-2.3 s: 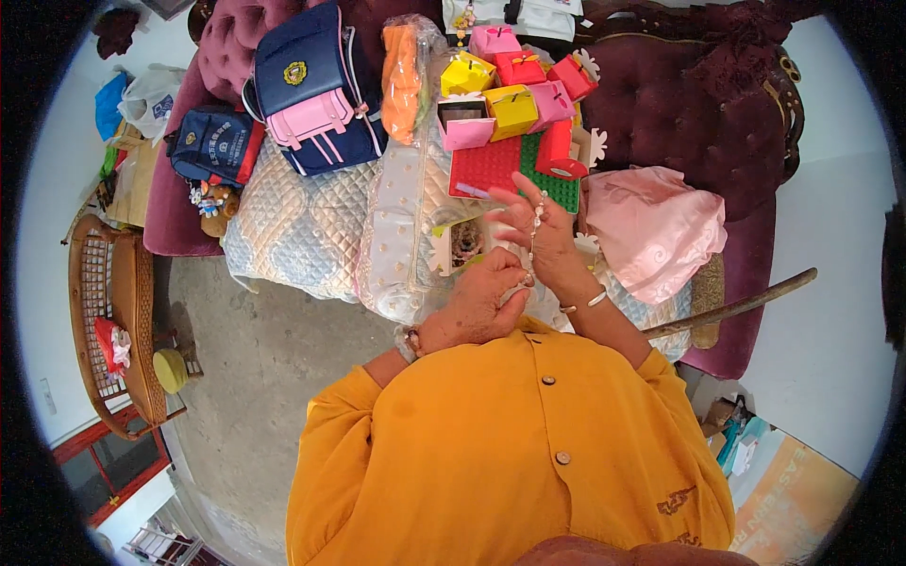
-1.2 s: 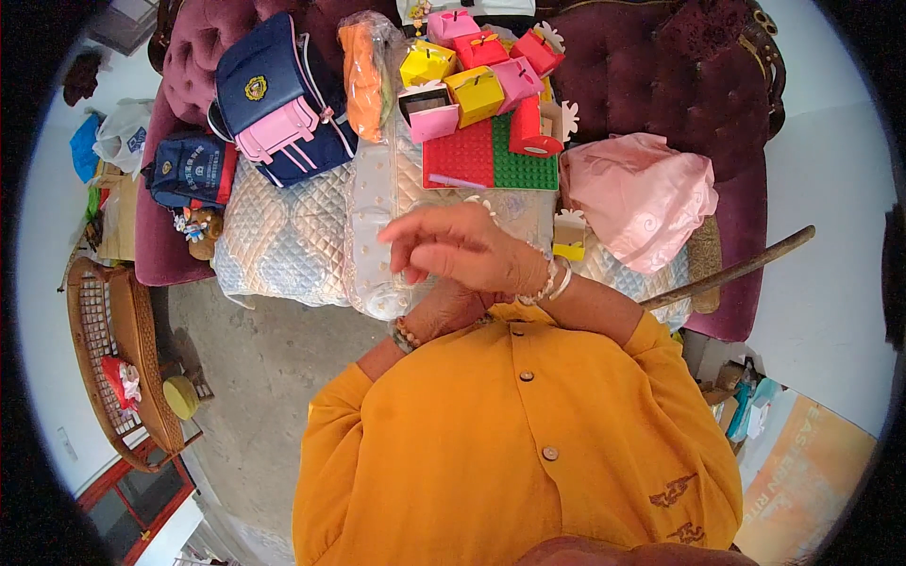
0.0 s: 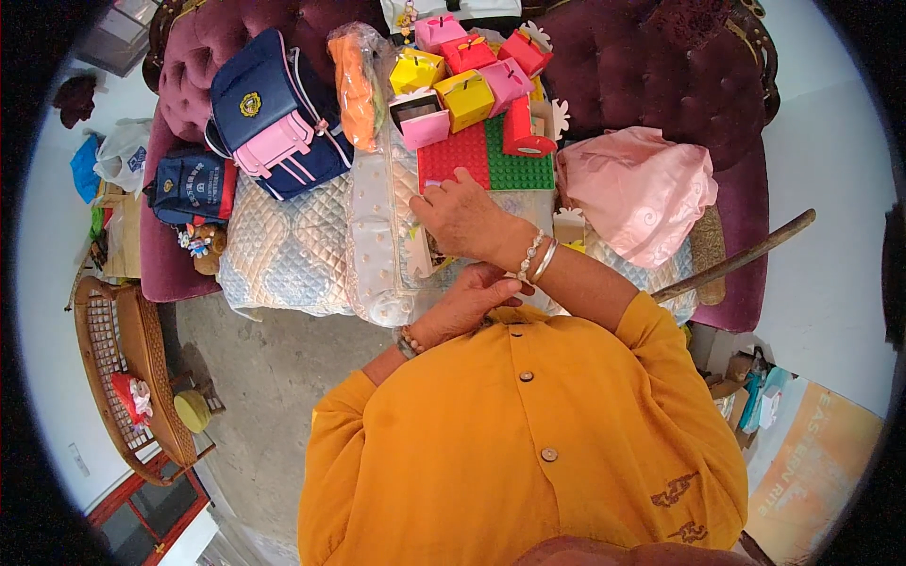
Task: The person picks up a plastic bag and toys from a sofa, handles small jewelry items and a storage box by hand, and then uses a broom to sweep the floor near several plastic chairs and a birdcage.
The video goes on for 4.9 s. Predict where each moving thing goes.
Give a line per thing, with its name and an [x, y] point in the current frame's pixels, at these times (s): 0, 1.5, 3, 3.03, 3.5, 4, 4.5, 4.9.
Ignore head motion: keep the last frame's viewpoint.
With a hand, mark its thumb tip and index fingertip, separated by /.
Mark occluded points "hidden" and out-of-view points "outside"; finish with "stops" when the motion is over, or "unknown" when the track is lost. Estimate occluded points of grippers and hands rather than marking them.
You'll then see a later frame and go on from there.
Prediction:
white bead bracelet: [528, 259] [486, 219] hidden hidden hidden hidden hidden hidden
yellow paper box of jewelry: [433, 252] hidden [441, 235] [440, 233] [441, 238] [468, 36] [480, 19] [471, 24]
left hand: [517, 280]/[529, 269] [447, 221]/[442, 227] [394, 231]/[413, 236] [388, 229]/[409, 234] [405, 232]/[409, 231] [398, 216]/[372, 201] stops
right hand: [435, 219]/[429, 208] [454, 239]/[455, 232] [471, 230]/[464, 228] [473, 229]/[465, 228] [472, 222]/[476, 226] [525, 35]/[518, 35] [509, 9]/[512, 13] [486, 23]/[498, 20]

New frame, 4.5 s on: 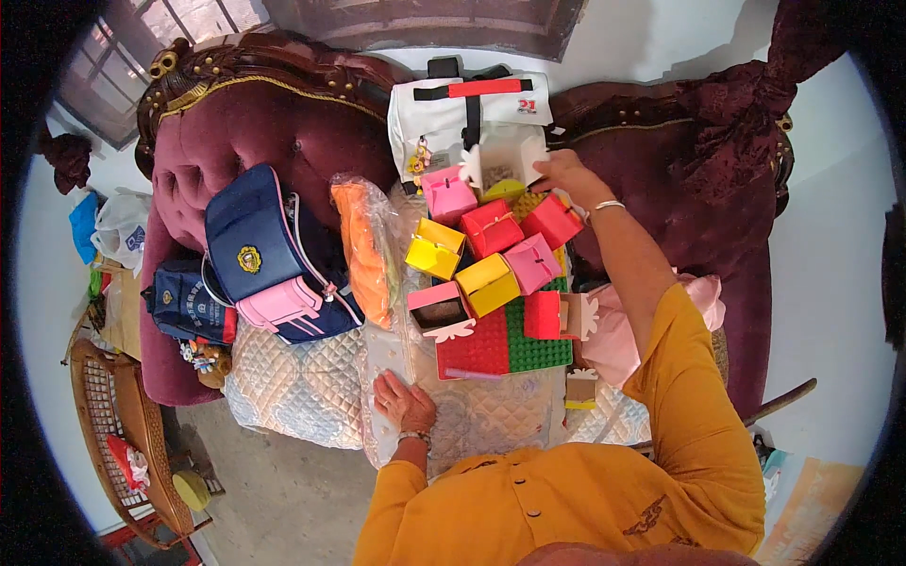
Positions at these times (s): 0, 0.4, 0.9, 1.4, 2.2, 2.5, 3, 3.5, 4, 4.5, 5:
red paper box with white flap: [552, 222] [552, 222] [560, 213] [522, 209] [540, 207] [536, 217] stops
open pink paper box: [440, 310] [440, 310] [440, 310] [440, 310] [440, 310] [440, 310] [440, 310] [440, 310] [428, 317] [419, 319] [424, 297]
right hand: [534, 159]/[535, 159] [507, 177]/[520, 167] [573, 175]/[579, 175] [538, 186]/[530, 197] [544, 160]/[553, 160] [485, 196]/[475, 168] [502, 186]/[490, 160] [475, 239]/[467, 212] [461, 371]/[433, 356] [459, 375]/[432, 347] [444, 337]/[427, 306]

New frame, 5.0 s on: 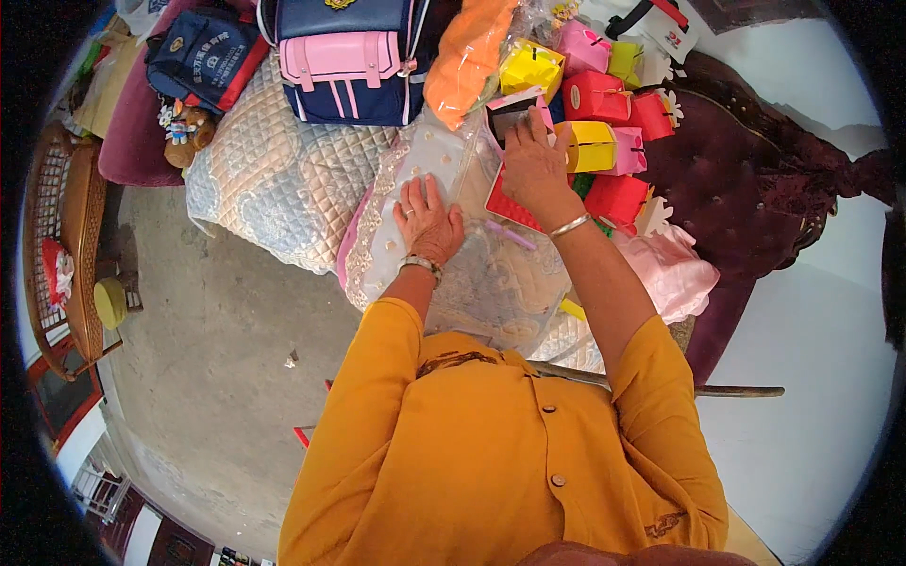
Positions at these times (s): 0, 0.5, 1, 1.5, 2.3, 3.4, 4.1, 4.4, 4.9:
light purple pen: [510, 235] [503, 232] [535, 253] [581, 313] [655, 154] hidden hidden hidden hidden
wooden-handled mop: [701, 391] [701, 391] [701, 391] [701, 391] [701, 391] [695, 400] [672, 466] [655, 555] [609, 520]
left hand: [454, 209]/[426, 176] [475, 237]/[483, 213] [509, 259]/[517, 249] [553, 319]/[566, 292] [629, 139]/[629, 135] [593, 122]/[598, 111] [532, 263]/[557, 254] [537, 329]/[553, 320] [564, 303]/[572, 292]
right hand: [515, 167]/[514, 128] [524, 213]/[529, 178] [550, 322]/[558, 304] [615, 323]/[603, 309] [602, 349]/[588, 338] [686, 391]/[699, 398] [664, 417]/[669, 410] [637, 520]/[648, 503] outside/[591, 563]

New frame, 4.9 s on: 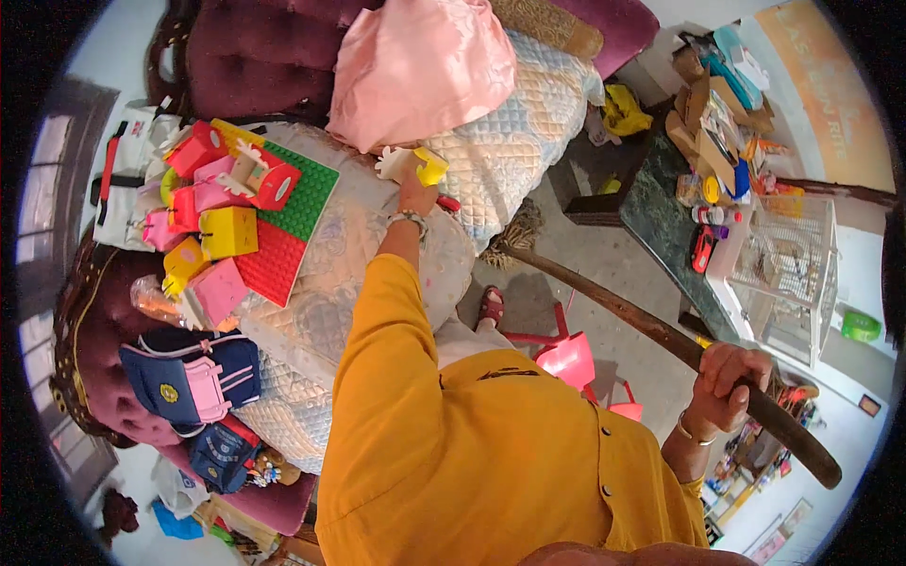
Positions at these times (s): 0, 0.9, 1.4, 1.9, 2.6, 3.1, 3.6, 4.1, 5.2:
wooden-handled mop: [658, 328] [636, 270] [634, 288] [617, 295] [651, 293] [700, 327] [705, 345] [580, 352] [459, 460]
empty yellow paper box: [419, 166] [296, 297] [310, 296] stops
small red stapler: [447, 204] [447, 204] [447, 204] [463, 190] [491, 166] [549, 162] [567, 187] [621, 244] [709, 362]
left hand: [429, 182]/[420, 168] [274, 336]/[256, 310] [442, 227]/[440, 197] [456, 214]/[441, 200] [476, 150]/[500, 166] [536, 173]/[544, 142] [564, 218]/[560, 144] [618, 288]/[614, 162] [681, 387]/[715, 297]
right hand: [746, 396]/[748, 355] [770, 301]/[762, 253] [767, 342]/[770, 300] [737, 380]/[749, 350] [753, 351]/[762, 320] [745, 342]/[748, 315] [745, 352]/[748, 327] [594, 417]/[594, 367] [709, 380]/[726, 359]

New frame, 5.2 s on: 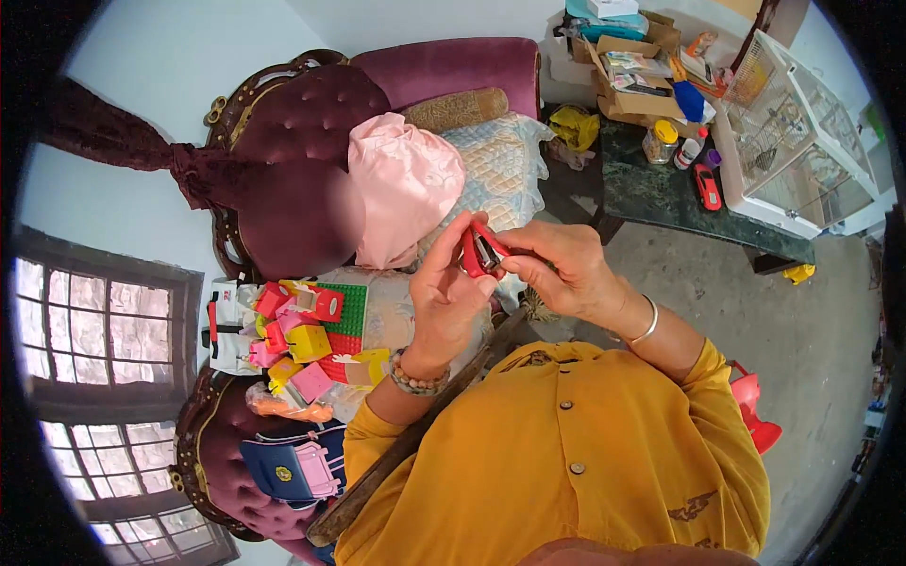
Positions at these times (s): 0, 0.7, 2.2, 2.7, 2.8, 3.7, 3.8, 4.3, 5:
wooden-handled mop: [425, 424] [425, 424] [425, 424] [425, 424] [425, 424] [425, 424] [425, 424] [410, 464] [440, 281]
small red stapler: [481, 250] [483, 244] [496, 260] [496, 266] [497, 267] [494, 276] [493, 275] [475, 220] [289, 356]
left hand: [497, 282]/[467, 213] [446, 245]/[497, 231] [466, 256]/[498, 238] [461, 264]/[510, 249] [462, 263]/[509, 251] [467, 264]/[510, 265] [465, 261]/[511, 265] [445, 219]/[482, 210] [280, 362]/[287, 353]
right hand: [511, 263]/[508, 239] [519, 232]/[493, 237] [538, 244]/[511, 241] [530, 272]/[507, 255] [530, 274]/[507, 256] [527, 286]/[505, 262] [529, 282]/[509, 260] [406, 484]/[362, 459] [374, 316]/[357, 290]

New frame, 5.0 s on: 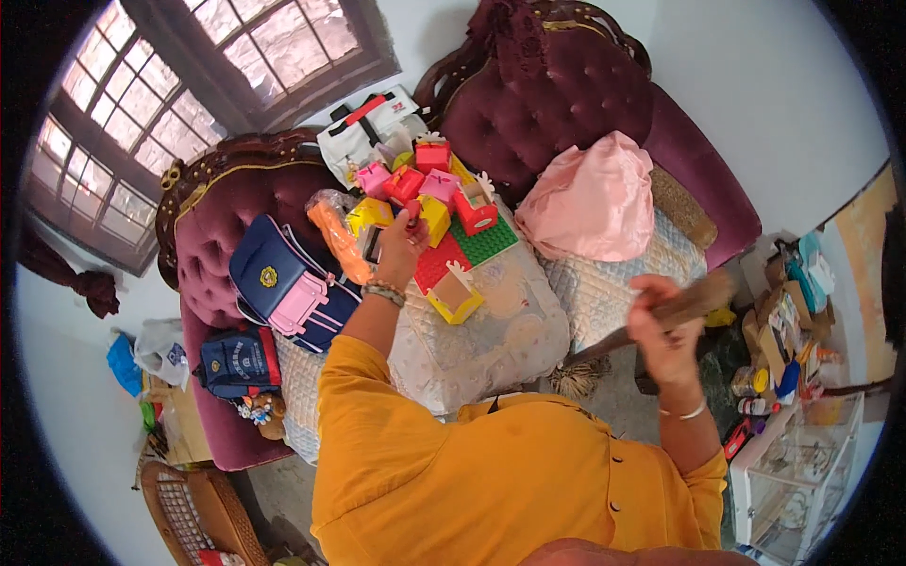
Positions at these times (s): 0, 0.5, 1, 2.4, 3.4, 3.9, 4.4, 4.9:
wooden-handled mop: [637, 330] [675, 325] [668, 335] outside [684, 515] [668, 493] [684, 507] [729, 394]
small red stapler: [413, 215] [395, 178] [399, 153] hidden hidden hidden hidden hidden
left hand: [404, 212]/[416, 212] [386, 173]/[391, 173] [394, 155]/[396, 159] [591, 540]/[597, 544] [649, 476]/[653, 470] [642, 452]/[648, 447] [659, 497]/[665, 492] [722, 379]/[724, 373]
right hand: [629, 320]/[635, 289] [748, 296]/[748, 273] [744, 322]/[747, 300] unknown

